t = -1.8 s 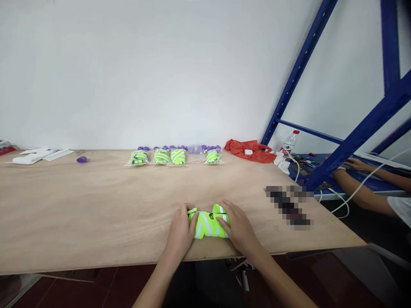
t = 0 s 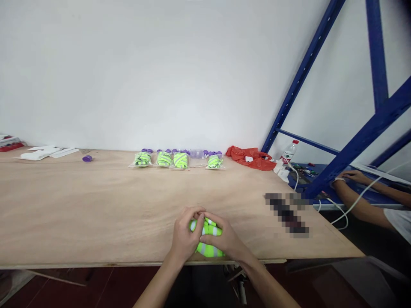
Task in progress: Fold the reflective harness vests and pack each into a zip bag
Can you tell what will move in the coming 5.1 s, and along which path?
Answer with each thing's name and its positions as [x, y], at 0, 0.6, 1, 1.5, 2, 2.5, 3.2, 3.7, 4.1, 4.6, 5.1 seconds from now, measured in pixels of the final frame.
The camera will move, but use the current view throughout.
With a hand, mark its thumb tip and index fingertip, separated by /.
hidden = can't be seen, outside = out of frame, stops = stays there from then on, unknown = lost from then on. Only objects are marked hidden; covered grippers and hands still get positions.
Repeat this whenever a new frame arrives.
neon green reflective harness vest: [209, 237] [206, 232] [209, 222] [209, 223] [219, 222] [236, 227] [235, 223] [238, 224] [238, 221] [229, 229] [224, 226]
clear plastic zip bag: [197, 160] [197, 160] [197, 160] [197, 160] [197, 160] [197, 160] [209, 168] [219, 184] [222, 189] [205, 192] [200, 203]
left hand: [203, 215]/[206, 213] [189, 208]/[194, 199] [187, 205]/[198, 200] [201, 212]/[202, 202] [202, 201]/[207, 193] [201, 170]/[200, 164] [207, 178]/[212, 169] [219, 206]/[230, 199] [229, 233]/[240, 216] [217, 207]/[205, 192] [219, 217]/[200, 196]
right hand: [199, 238]/[196, 214] [201, 224]/[197, 222] [211, 216]/[209, 214] [212, 218]/[210, 216] [218, 217]/[217, 210] [236, 219]/[236, 213] [238, 215]/[235, 209] [240, 213]/[236, 207] [241, 212]/[238, 200] [231, 222]/[228, 212] [228, 221]/[237, 205]

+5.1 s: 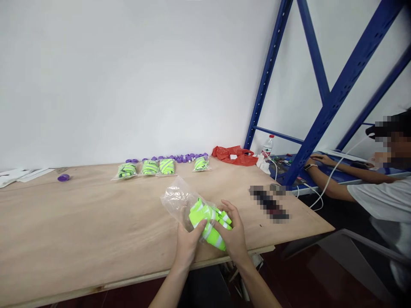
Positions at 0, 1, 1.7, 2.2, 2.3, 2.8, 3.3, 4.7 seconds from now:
neon green reflective harness vest: [209, 224] [197, 221] [190, 214] [187, 207] [187, 208] [176, 210] [184, 214] [183, 212]
clear plastic zip bag: [184, 205] [188, 218] [188, 213] [187, 208] [186, 208] [177, 216] [184, 218] [182, 205]
left hand: [203, 217]/[186, 199] [209, 227]/[205, 214] [211, 228]/[206, 217] [207, 226]/[205, 217] [204, 226]/[204, 219] [187, 230]/[186, 219] [183, 221]/[191, 211] [177, 186]/[181, 191]
right hand: [213, 219]/[220, 202] [214, 213]/[216, 204] [208, 221]/[208, 220] [210, 229]/[202, 222] [208, 231]/[199, 224] [213, 226]/[205, 212] [202, 227]/[189, 227] [196, 185]/[197, 187]

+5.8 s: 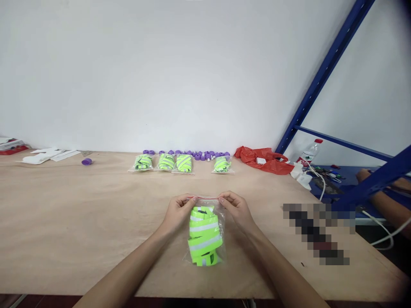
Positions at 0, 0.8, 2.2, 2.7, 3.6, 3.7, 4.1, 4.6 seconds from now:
neon green reflective harness vest: [205, 235] [207, 232] [209, 236] [210, 245] [204, 209] [203, 191] [201, 198] [206, 174]
clear plastic zip bag: [205, 231] [208, 228] [210, 232] [210, 241] [204, 206] [203, 190] [203, 200] [207, 175]
left hand: [200, 197]/[202, 202] [197, 195]/[194, 202] [198, 198]/[196, 203] [203, 203]/[201, 207] [200, 185]/[199, 189] [199, 184]/[200, 183] [199, 215]/[201, 216] [205, 185]/[208, 182]
right hand: [218, 198]/[219, 201] [222, 196]/[223, 202] [221, 198]/[222, 203] [215, 203]/[218, 208] [227, 191]/[221, 193] [231, 188]/[227, 190] [229, 190]/[225, 193] [228, 191]/[225, 194]

